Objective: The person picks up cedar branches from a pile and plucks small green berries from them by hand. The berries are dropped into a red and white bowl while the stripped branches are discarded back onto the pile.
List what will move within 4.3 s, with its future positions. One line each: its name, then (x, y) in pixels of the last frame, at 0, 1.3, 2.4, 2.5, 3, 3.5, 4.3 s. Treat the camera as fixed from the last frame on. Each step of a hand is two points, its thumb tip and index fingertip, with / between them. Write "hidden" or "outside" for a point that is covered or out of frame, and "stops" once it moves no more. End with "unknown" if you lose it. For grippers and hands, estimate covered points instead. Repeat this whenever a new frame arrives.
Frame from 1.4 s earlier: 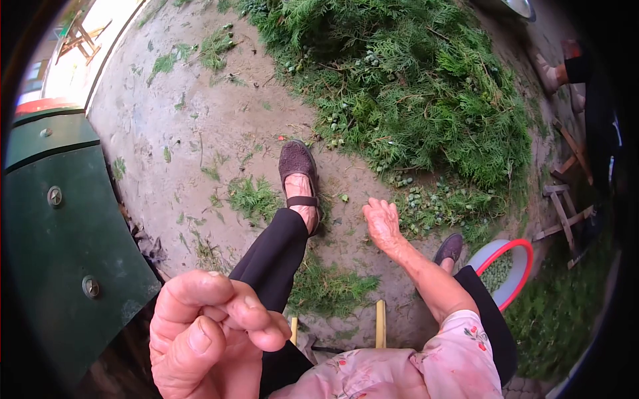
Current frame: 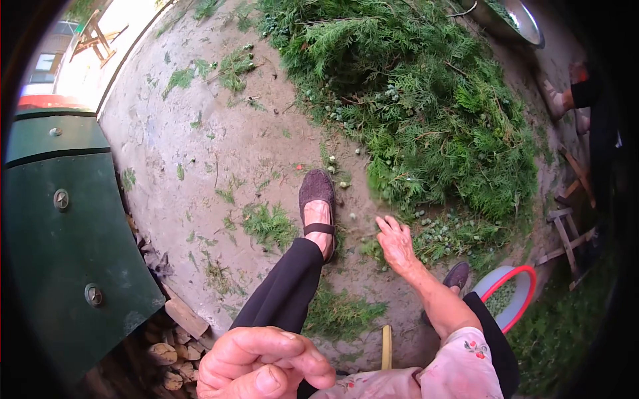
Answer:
left hand: (270, 382)/(290, 335) (213, 364)/(227, 320) (451, 389)/(455, 365) (469, 397)/(473, 381) outside outside (481, 398)/(487, 390)
right hand: (385, 242)/(383, 241) (333, 206)/(329, 203) (419, 250)/(420, 244) (394, 233)/(393, 229) (407, 255)/(407, 252) (428, 241)/(427, 238) (449, 258)/(453, 250)

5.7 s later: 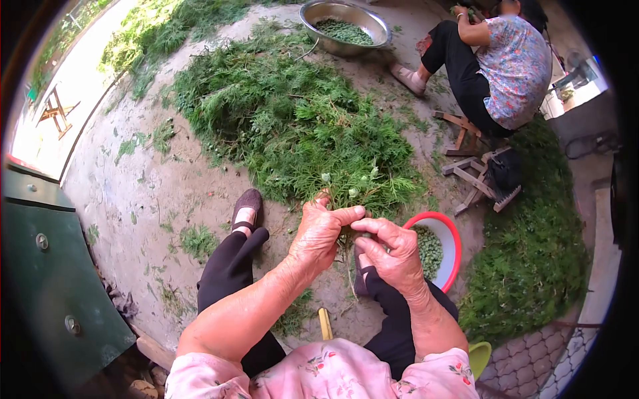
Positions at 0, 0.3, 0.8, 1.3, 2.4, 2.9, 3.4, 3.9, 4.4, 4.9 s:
small cedar branch: (351, 198) (350, 200) (351, 200) (352, 200) (364, 202) (364, 205) (365, 205) (371, 215) (356, 209) (359, 208)
left hand: (360, 205)/(351, 194) (364, 206)/(362, 199) (363, 207)/(360, 199) (368, 205)/(362, 199) (371, 209)/(360, 207) (373, 209)/(370, 221) (377, 212)/(372, 224) (390, 222)/(374, 240) (351, 189)/(348, 214) (372, 211)/(358, 221)
right hand: (361, 240)/(359, 229) (376, 205)/(378, 195) (397, 189)/(391, 188) (376, 207)/(377, 200) (427, 179)/(417, 177) (387, 207)/(382, 197) (402, 191)/(399, 181) (379, 211)/(372, 209) (426, 179)/(416, 183) (391, 191)/(384, 198)

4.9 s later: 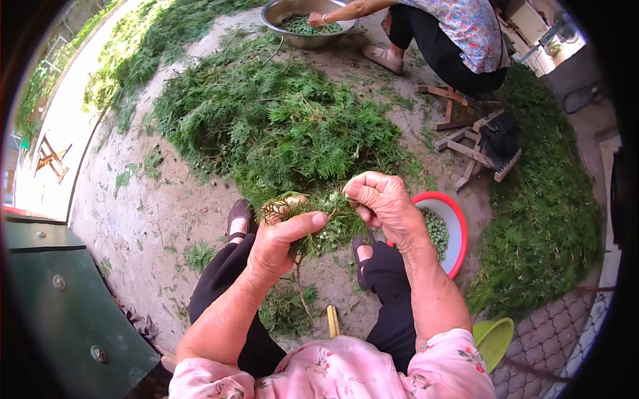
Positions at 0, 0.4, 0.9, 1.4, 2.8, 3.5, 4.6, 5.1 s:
small cedar branch: (312, 212) (313, 206) (312, 201) (308, 203) (325, 227) (316, 205) (266, 199) (132, 257)
left hand: (319, 215)/(308, 227) (337, 218)/(335, 207) (332, 206)/(331, 200) (322, 210)/(320, 204) (332, 229)/(331, 217) (326, 211)/(325, 212) (281, 170)/(281, 168) (133, 246)/(122, 242)
right hand: (348, 188)/(345, 195) (353, 182)/(350, 188) (370, 178)/(359, 186) (408, 162)/(394, 170) (360, 196)/(354, 199) (363, 206)/(362, 199) (458, 225)/(460, 215) (464, 220)/(463, 216)

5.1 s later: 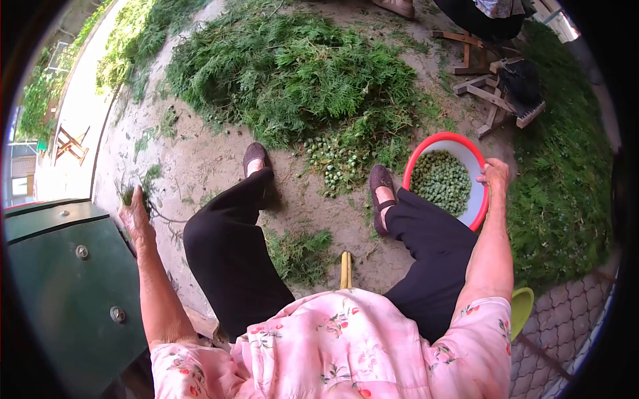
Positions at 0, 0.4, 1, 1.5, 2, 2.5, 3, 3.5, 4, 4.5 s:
small cedar branch: (138, 198) (181, 271) (203, 277) stops
left hand: (139, 187)/(132, 188) (173, 264)/(171, 265) (185, 276)/(178, 276) (165, 127)/(174, 120) (236, 101)/(244, 96) (263, 91)/(271, 87) (256, 91)/(265, 87) (258, 89)/(266, 87) (249, 88)/(259, 85) (238, 95)/(250, 90)
right hand: (484, 161)/(483, 158) (454, 140)/(452, 136) (400, 162)/(401, 155) (372, 180)/(373, 178) (366, 208)/(367, 205) (369, 189)/(371, 184) (380, 168)/(387, 156) (351, 164)/(352, 163) (364, 160)/(360, 157) (323, 209)/(320, 196)

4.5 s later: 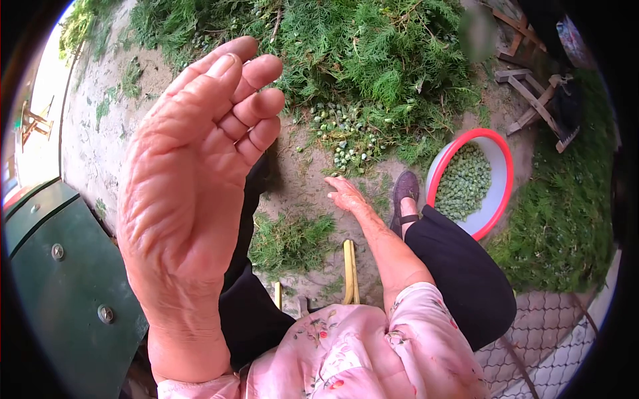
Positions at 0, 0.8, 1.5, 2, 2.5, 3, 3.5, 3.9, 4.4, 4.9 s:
handful of green berries and cedar bits: (344, 137) (352, 132) (352, 129) (368, 98) (294, 82) outside (489, 134) (465, 168) (462, 167) (464, 191)
left hand: (208, 72)/(244, 49) (330, 120)/(324, 102) (342, 117)/(346, 114) (329, 55)/(366, 51) (132, 4)/outside unknown
right hand: (329, 195)/(326, 178) (340, 178)/(366, 167) (342, 148)/(358, 130) (395, 154)/(400, 100) unknown

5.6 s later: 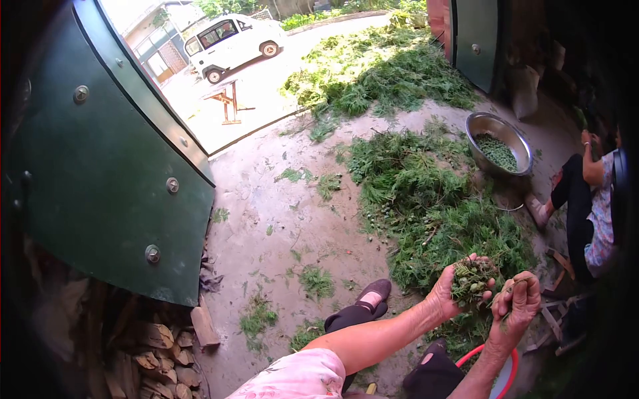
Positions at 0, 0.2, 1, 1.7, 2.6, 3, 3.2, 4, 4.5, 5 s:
handful of green berries and cedar bits: (473, 279) (461, 264) (474, 280) (473, 277) (460, 272) (468, 284) (467, 288) (467, 282) (475, 295) (473, 299)
left hand: (469, 254)/(484, 259) (455, 239)/(471, 240) (470, 255)/(485, 258) (463, 257)/(476, 252) (460, 244)/(476, 247) (474, 254)/(486, 262) (474, 259)/(485, 268) (473, 252)/(484, 261) (485, 273)/(488, 280) (486, 274)/(486, 284)
right hand: (526, 280)/(519, 280) (502, 302)/(494, 302) (509, 275)/(504, 277) (485, 291)/(493, 278) (501, 274)/(501, 268) (496, 277)/(500, 267) (493, 281)/(494, 277) (506, 279)/(503, 277) (499, 283)/(499, 282) (504, 277)/(502, 279)

